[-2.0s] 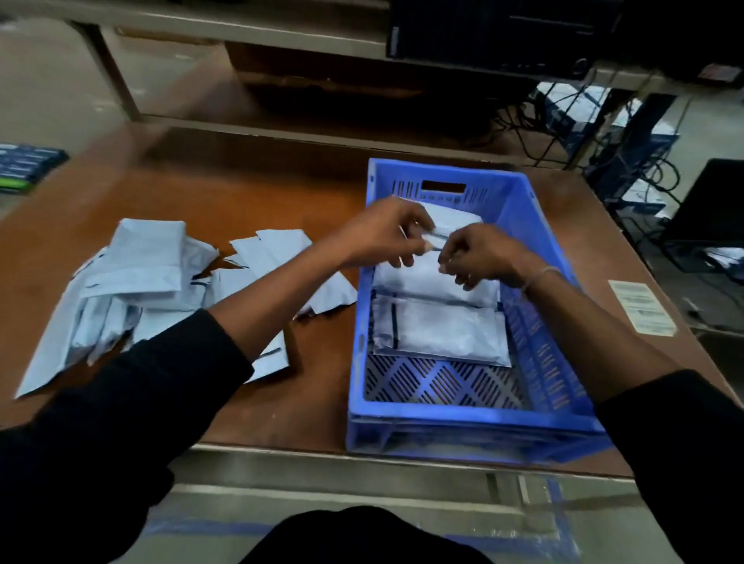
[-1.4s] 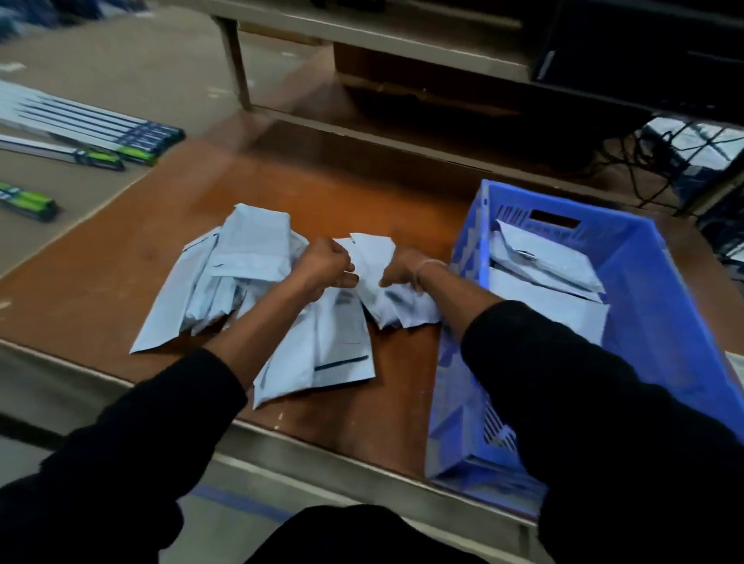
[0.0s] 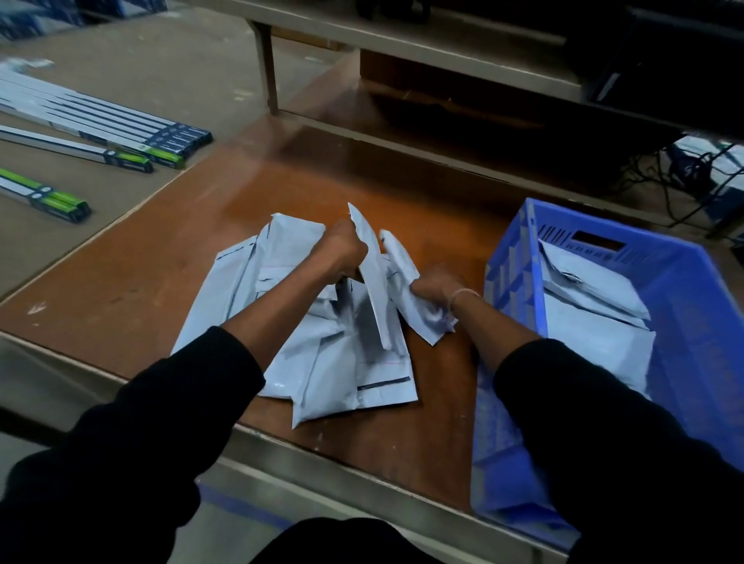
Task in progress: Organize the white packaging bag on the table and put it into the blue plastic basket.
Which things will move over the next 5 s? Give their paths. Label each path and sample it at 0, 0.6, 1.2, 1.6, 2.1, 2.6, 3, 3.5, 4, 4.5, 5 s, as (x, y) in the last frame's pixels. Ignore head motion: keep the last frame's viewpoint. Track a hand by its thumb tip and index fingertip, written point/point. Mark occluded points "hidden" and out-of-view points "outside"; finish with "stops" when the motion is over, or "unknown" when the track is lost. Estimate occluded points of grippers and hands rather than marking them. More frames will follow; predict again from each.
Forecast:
white packaging bag: (372, 273) (376, 242) hidden hidden hidden hidden hidden hidden hidden hidden hidden
white packaging bag: (407, 285) (404, 245) (447, 250) (549, 268) (628, 364) (611, 372) (615, 378) (607, 393) stops
white packaging bag: (291, 250) (291, 250) (291, 250) (291, 250) (291, 250) (291, 250) (291, 250) (291, 250) (291, 250) (289, 254) (280, 233)
left hand: (353, 246)/(359, 242) (369, 197)/(391, 218) (451, 231)/(454, 223) (563, 251)/(533, 241) (613, 338)/(593, 303) (576, 382)/(583, 342) (574, 391)/(588, 353) (528, 282)/(524, 281) (314, 237)/(315, 236) (269, 242)/(255, 238) (274, 231)/(272, 236)
right hand: (413, 287)/(422, 295) (416, 246)/(391, 240) (499, 248)/(533, 188) (606, 253)/(607, 234) (687, 363)/(737, 330) (655, 382)/(664, 350) (644, 392)/(630, 368) (584, 280)/(581, 275) (357, 272)/(363, 279) (315, 268)/(321, 270) (313, 253)/(294, 239)

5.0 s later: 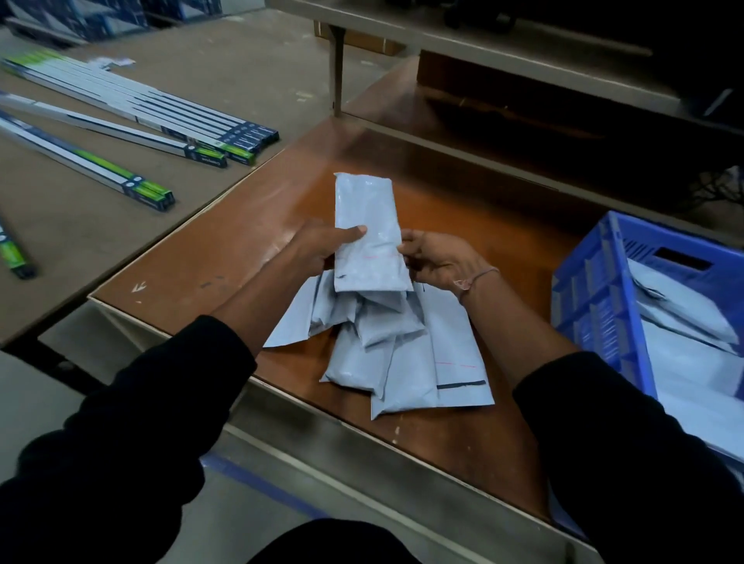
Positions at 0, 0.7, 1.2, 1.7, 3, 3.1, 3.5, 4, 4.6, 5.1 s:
white packaging bag: (369, 233) (337, 243) (430, 253) (535, 249) hidden hidden hidden hidden hidden hidden
white packaging bag: hidden (410, 249) (472, 253) (570, 269) (709, 388) (709, 391) (733, 391) (740, 400) stops
white packaging bag with black stripe: (456, 347) (456, 347) (456, 347) (456, 347) (456, 347) (456, 347) (456, 347) (456, 347) (472, 340) (459, 295)
left hand: (366, 231)/(360, 235) (325, 230)/(330, 231) (426, 209)/(450, 231) (568, 309)/(563, 229) (693, 356)/(689, 332) (685, 367)/(686, 345) (705, 343)/(712, 328) (477, 278)/(480, 277) (427, 296)/(427, 293) (439, 265)/(431, 266)
right hand: (400, 254)/(385, 240) (404, 244)/(416, 248) (474, 253)/(477, 244) (607, 248)/(641, 233) outside outside/(736, 373) outside/(739, 355) (526, 311)/(533, 310) (478, 310)/(477, 308) (487, 288)/(484, 290)

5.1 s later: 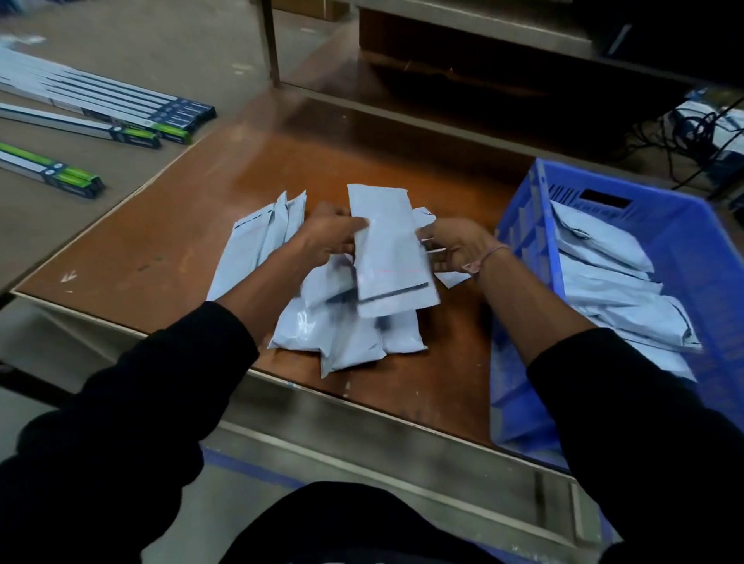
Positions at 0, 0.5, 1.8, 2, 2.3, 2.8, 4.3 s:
white packaging bag with black stripe: (389, 248) (338, 254) hidden hidden hidden hidden hidden
white packaging bag with black stripe: (402, 331) (396, 299) (486, 213) (545, 210) (660, 233) (630, 253) (622, 264)
left hand: (369, 221)/(363, 224) (327, 217)/(331, 210) (475, 238)/(500, 177) (523, 222)/(547, 176) (628, 215)/(589, 194) (597, 226)/(582, 190) (402, 203)/(401, 206)
right hand: (418, 239)/(414, 241) (387, 286)/(402, 271) (524, 202)/(566, 131) (593, 197)/(610, 165) (702, 219)/(734, 212) (674, 244)/(683, 256) (458, 220)/(457, 221)

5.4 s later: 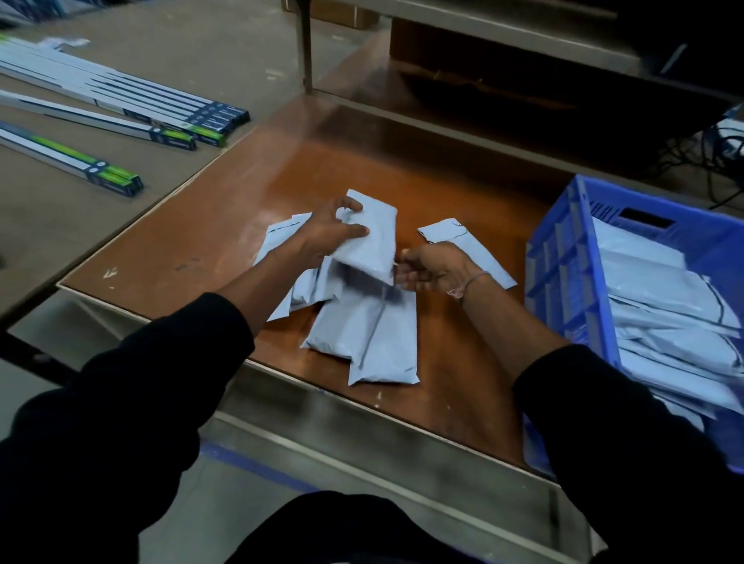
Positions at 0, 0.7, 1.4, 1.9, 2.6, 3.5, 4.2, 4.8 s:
white packaging bag: (366, 236) (355, 234) (492, 198) (696, 181) hidden hidden hidden hidden
white packaging bag with black stripe: (345, 320) (425, 260) (491, 228) (597, 210) (638, 233) stops
white packaging bag: hidden hidden hidden hidden hidden hidden (340, 252) (331, 233)
white packaging bag: (279, 247) (279, 247) (279, 247) (279, 247) (279, 247) (279, 247) (279, 247) (271, 269)
left hand: (370, 229)/(362, 209) (354, 228)/(365, 214) (491, 245)/(488, 194) (580, 225)/(659, 157) (620, 237)/(658, 207) (595, 220)/(593, 201) (320, 222)/(322, 217) (291, 249)/(268, 241)
right hand: (404, 257)/(401, 264) (451, 245)/(449, 242) (528, 231)/(549, 214) (661, 221)/(704, 150) (709, 266)/(725, 233) (639, 226)/(625, 202) (354, 244)/(364, 249) (296, 250)/(315, 249)

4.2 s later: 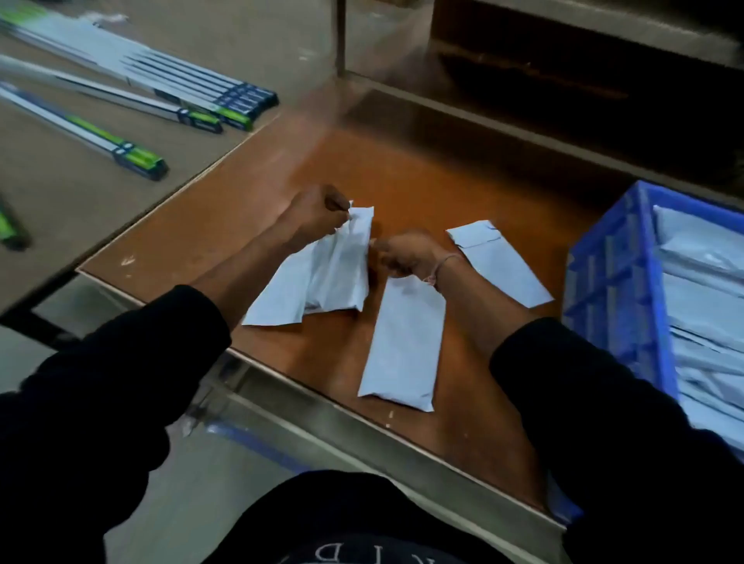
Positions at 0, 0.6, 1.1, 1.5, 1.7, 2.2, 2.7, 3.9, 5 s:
white packaging bag: (358, 256) (350, 234) (355, 230) (409, 218) (455, 216) (571, 229) (649, 202) outside outside
white packaging bag: hidden (321, 246) (320, 245) (368, 225) (423, 233) (565, 240) (661, 246) outside outside
white packaging bag: hidden (322, 265) (323, 264) (375, 243) (422, 244) (517, 229) (563, 207) (622, 217) (611, 227)
white packaging bag: (288, 279) (285, 269) (286, 267) (335, 243) (384, 248) (480, 254) (537, 248) (592, 243) (578, 254)
left hand: (339, 221)/(341, 215) (307, 248)/(285, 237) (299, 251)/(282, 241) (352, 216)/(322, 233) (389, 229)/(378, 244) (488, 224)/(477, 239) (537, 211)/(528, 225) (582, 213)/(578, 226) (572, 228)/(557, 228)
right hand: (373, 248)/(384, 254) (312, 250)/(333, 248) (307, 248)/(320, 242) (368, 226)/(375, 221) (422, 219)/(424, 219) (527, 240)/(531, 235) (634, 209)/(628, 201) (727, 289)/(724, 326) outside

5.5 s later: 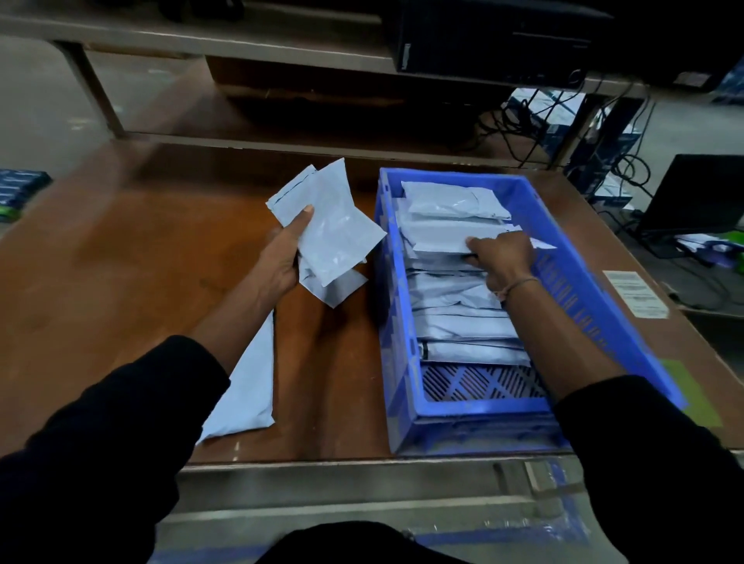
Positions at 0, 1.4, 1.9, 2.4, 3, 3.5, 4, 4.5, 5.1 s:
white packaging bag: (339, 223) (482, 185) (469, 224) (480, 284) (476, 275) (459, 279) stops
white packaging bag: (300, 209) (347, 228) (343, 227) (363, 222) (394, 228) (412, 233) (454, 230) (462, 239) (454, 237)
left hand: (315, 209)/(309, 208) (334, 211)/(341, 208) (333, 206)/(337, 215) (355, 201)/(361, 209) (391, 208)/(393, 206) (415, 214)/(412, 217) (463, 219)/(447, 198) (449, 259)/(449, 225) (437, 239)/(444, 218)
right hand: (464, 241)/(487, 243) (502, 198)/(509, 187) (487, 238)/(498, 222) (509, 299)/(509, 296) (496, 273)/(562, 283) (476, 257)/(487, 247) (516, 225)/(539, 217) (487, 239)/(499, 224) (482, 237)/(480, 220)

